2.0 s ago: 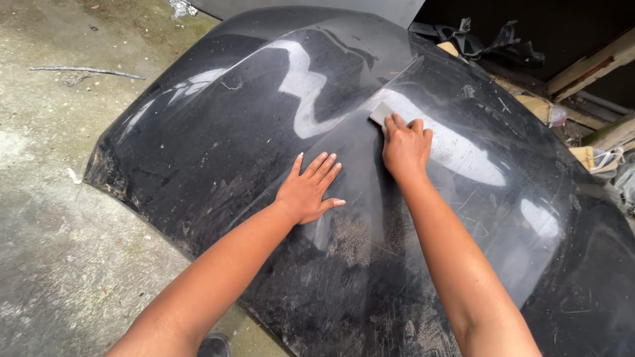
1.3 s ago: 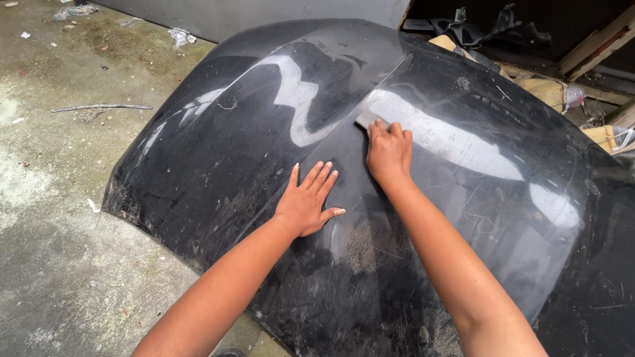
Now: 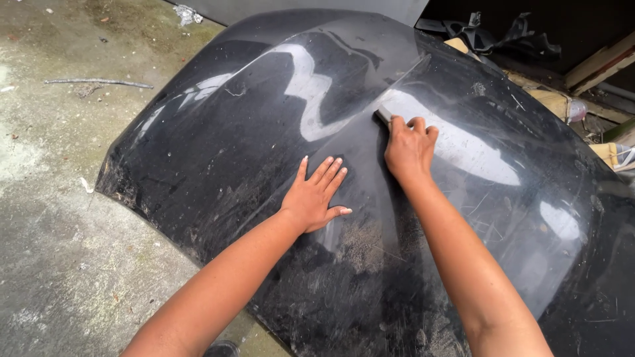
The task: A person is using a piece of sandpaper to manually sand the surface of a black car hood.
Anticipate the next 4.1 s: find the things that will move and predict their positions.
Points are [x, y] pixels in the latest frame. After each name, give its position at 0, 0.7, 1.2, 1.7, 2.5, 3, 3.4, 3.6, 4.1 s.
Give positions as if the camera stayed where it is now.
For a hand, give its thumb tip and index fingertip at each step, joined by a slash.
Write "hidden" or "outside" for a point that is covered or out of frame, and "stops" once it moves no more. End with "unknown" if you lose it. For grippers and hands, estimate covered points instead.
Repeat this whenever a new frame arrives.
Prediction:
gray piece of sandpaper: [386, 117] [395, 119] [387, 119] [377, 132] [369, 156] [345, 186] [352, 193] stops
left hand: [351, 211]/[344, 171] [351, 211]/[345, 171] [350, 212]/[344, 172] [350, 211]/[345, 171] [347, 208]/[345, 170] [329, 205]/[334, 174] [338, 203]/[346, 172] [337, 204]/[348, 179] [330, 195]/[339, 190]
right hand: [394, 126]/[395, 122] [403, 134]/[403, 129] [402, 133]/[397, 124] [388, 147]/[385, 140] [382, 170]/[375, 162] [366, 194]/[357, 193] [361, 184]/[354, 186] [361, 183]/[354, 184] [352, 215]/[357, 197]

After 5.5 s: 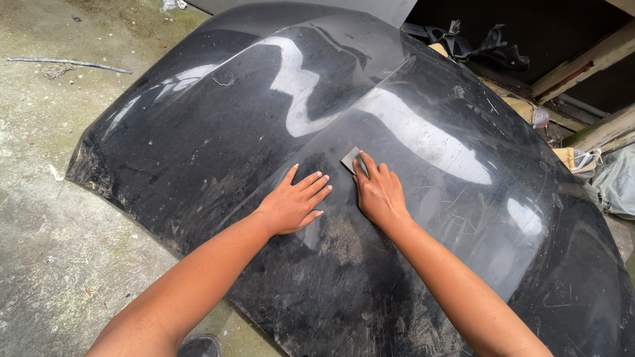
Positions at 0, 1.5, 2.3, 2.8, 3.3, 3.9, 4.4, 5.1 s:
gray piece of sandpaper: [353, 162] [359, 159] [363, 167] [381, 158] [382, 159] [349, 172] [372, 165] [389, 140]
left hand: [319, 213]/[329, 188] [324, 212]/[330, 187] [324, 212]/[330, 188] [323, 213]/[330, 187] [323, 212]/[329, 187] [322, 213]/[330, 187] [321, 213]/[330, 187] [332, 210]/[337, 183]
right hand: [356, 178]/[357, 162] [362, 174]/[360, 161] [365, 184]/[364, 171] [382, 173]/[382, 161] [384, 173]/[384, 162] [355, 186]/[353, 173] [373, 180]/[375, 167] [390, 152]/[391, 141]

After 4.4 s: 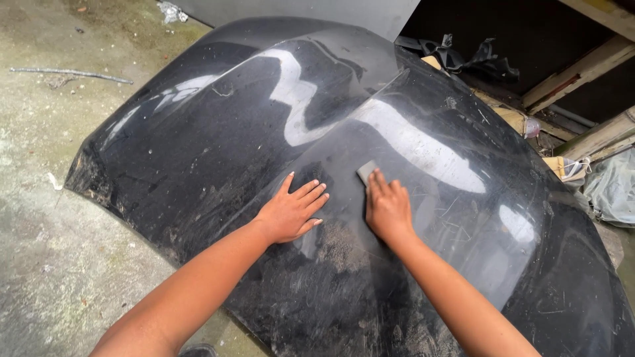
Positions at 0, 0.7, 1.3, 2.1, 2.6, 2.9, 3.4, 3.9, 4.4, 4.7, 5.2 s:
gray piece of sandpaper: [368, 174] [385, 149] [389, 143] [386, 127] [371, 156] [346, 194] [331, 200] [335, 180] [325, 194] [327, 194] [348, 182]
left hand: [318, 221]/[327, 195] [329, 218]/[334, 192] [331, 217]/[334, 192] [331, 218]/[333, 192] [331, 221]/[333, 194] [322, 244]/[328, 216] [309, 250]/[316, 223] stops
right hand: [369, 189]/[371, 176] [385, 161]/[387, 151] [385, 157]/[388, 146] [385, 142]/[388, 131] [374, 174]/[374, 159] [353, 213]/[349, 195] [345, 220]/[336, 202] [347, 200]/[340, 181] [341, 213]/[328, 194] [343, 212]/[332, 194] [358, 204]/[352, 184]

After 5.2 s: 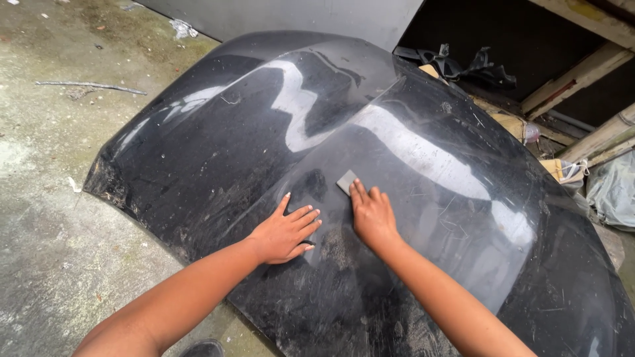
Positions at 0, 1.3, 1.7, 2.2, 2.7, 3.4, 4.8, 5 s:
gray piece of sandpaper: [349, 183] [334, 239] [326, 234] [324, 231] [324, 221] [325, 247] [322, 233] [322, 234]
left hand: [311, 247]/[319, 222] [300, 256]/[316, 228] [311, 253]/[325, 223] [308, 247]/[311, 224] [311, 247]/[307, 225] [307, 253]/[308, 237] [305, 232]/[301, 231] [306, 235]/[301, 233]
right hand: [359, 204]/[352, 186] [346, 241]/[346, 239] [331, 221]/[326, 226] [326, 233]/[323, 213] [342, 229]/[337, 199] [342, 232]/[340, 231] [331, 229]/[333, 229] [333, 231]/[335, 230]

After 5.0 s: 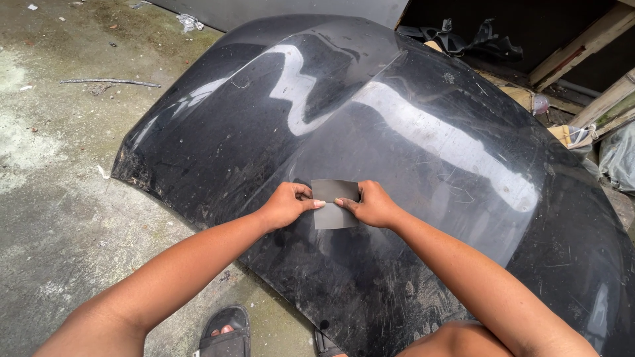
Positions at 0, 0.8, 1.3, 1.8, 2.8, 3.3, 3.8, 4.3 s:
left hand: [321, 204]/[316, 203] [320, 205]/[318, 201] [319, 200]/[317, 194] [310, 196]/[317, 190] [316, 198]/[313, 194] [321, 203]/[319, 197] [323, 211]/[321, 207] [313, 224]/[316, 199]
right hand: [345, 200]/[347, 200] [348, 197]/[348, 197] [349, 193]/[353, 188] [358, 194]/[350, 192] [353, 187]/[344, 177] [336, 202]/[341, 201] [334, 216]/[343, 217] [348, 215]/[350, 199]

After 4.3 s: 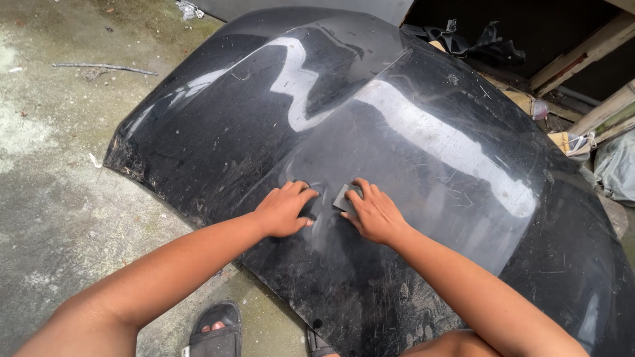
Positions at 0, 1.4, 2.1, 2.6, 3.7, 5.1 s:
gray piece of sandpaper: [346, 199] [347, 184] [337, 192] [343, 194] [371, 175] [348, 179]
left hand: [310, 222]/[314, 196] [299, 241]/[318, 214] [317, 230]/[325, 197] [327, 231]/[333, 197] [359, 219]/[347, 197] [337, 191]/[341, 185]
right hand: [345, 214]/[349, 198] [354, 203]/[352, 185] [344, 213]/[342, 195] [353, 214]/[347, 200] [371, 195]/[374, 173] [356, 194]/[353, 176]

